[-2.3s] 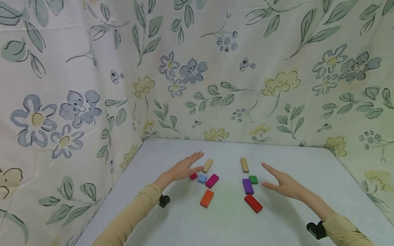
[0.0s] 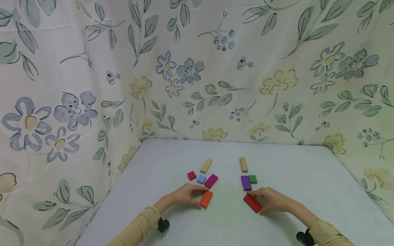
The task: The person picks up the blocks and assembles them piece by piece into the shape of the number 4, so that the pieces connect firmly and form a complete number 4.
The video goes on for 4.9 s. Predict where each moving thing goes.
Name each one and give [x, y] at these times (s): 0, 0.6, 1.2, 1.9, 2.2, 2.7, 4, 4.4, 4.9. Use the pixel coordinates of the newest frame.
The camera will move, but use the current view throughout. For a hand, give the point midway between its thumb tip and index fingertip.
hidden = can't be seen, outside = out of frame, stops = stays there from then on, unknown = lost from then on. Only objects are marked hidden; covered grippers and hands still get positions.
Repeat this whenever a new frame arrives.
orange rectangular block: [206, 199] [206, 201] [210, 201] [219, 193] [224, 189] [228, 189] stops
red rectangular block: [252, 203] [251, 205] [250, 205] [248, 199] [247, 198] [248, 198] [236, 203] [234, 204] [232, 204]
left hand: [205, 200] [205, 202] [208, 202] [218, 194] [223, 191] [228, 191] stops
right hand: [253, 205] [252, 207] [251, 206] [249, 201] [248, 199] [248, 200] [237, 205] [234, 206] [233, 206]

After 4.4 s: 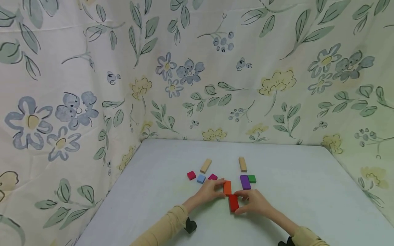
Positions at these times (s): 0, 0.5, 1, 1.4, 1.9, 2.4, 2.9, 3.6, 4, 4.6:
right hand: [234, 205] [232, 205] [230, 205] [228, 206] [229, 206] [230, 203] [241, 190] [257, 174] [257, 173] [255, 177]

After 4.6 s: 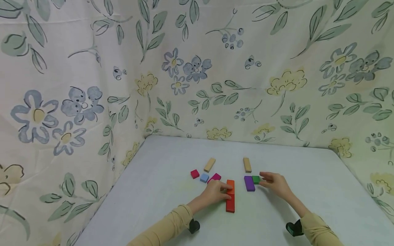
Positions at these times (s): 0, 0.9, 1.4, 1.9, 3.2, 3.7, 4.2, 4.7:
green square block: [256, 180] [257, 180] [257, 180] [259, 181] [245, 173] [235, 172] [231, 173] [231, 175]
right hand: [260, 179] [259, 181] [260, 182] [263, 182] [249, 175] [239, 174] [235, 174] [233, 175]

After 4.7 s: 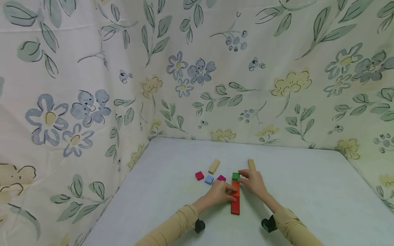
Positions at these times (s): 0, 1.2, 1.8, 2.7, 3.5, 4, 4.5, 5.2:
right hand: [238, 177] [237, 180] [237, 180] [243, 177] [247, 181] [255, 184] [259, 186] [257, 191]

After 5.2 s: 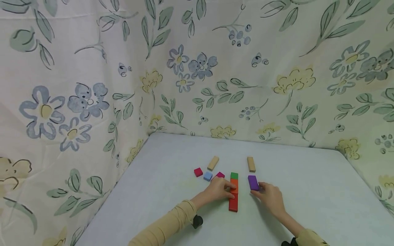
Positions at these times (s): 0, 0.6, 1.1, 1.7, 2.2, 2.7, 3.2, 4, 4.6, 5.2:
purple rectangular block: [253, 182] [253, 182] [254, 183] [254, 181] [255, 176] [255, 171] [252, 169] [251, 171] [249, 173] [247, 176]
right hand: [256, 190] [255, 189] [258, 188] [259, 185] [261, 179] [261, 173] [259, 171] [257, 172] [255, 174] [252, 176]

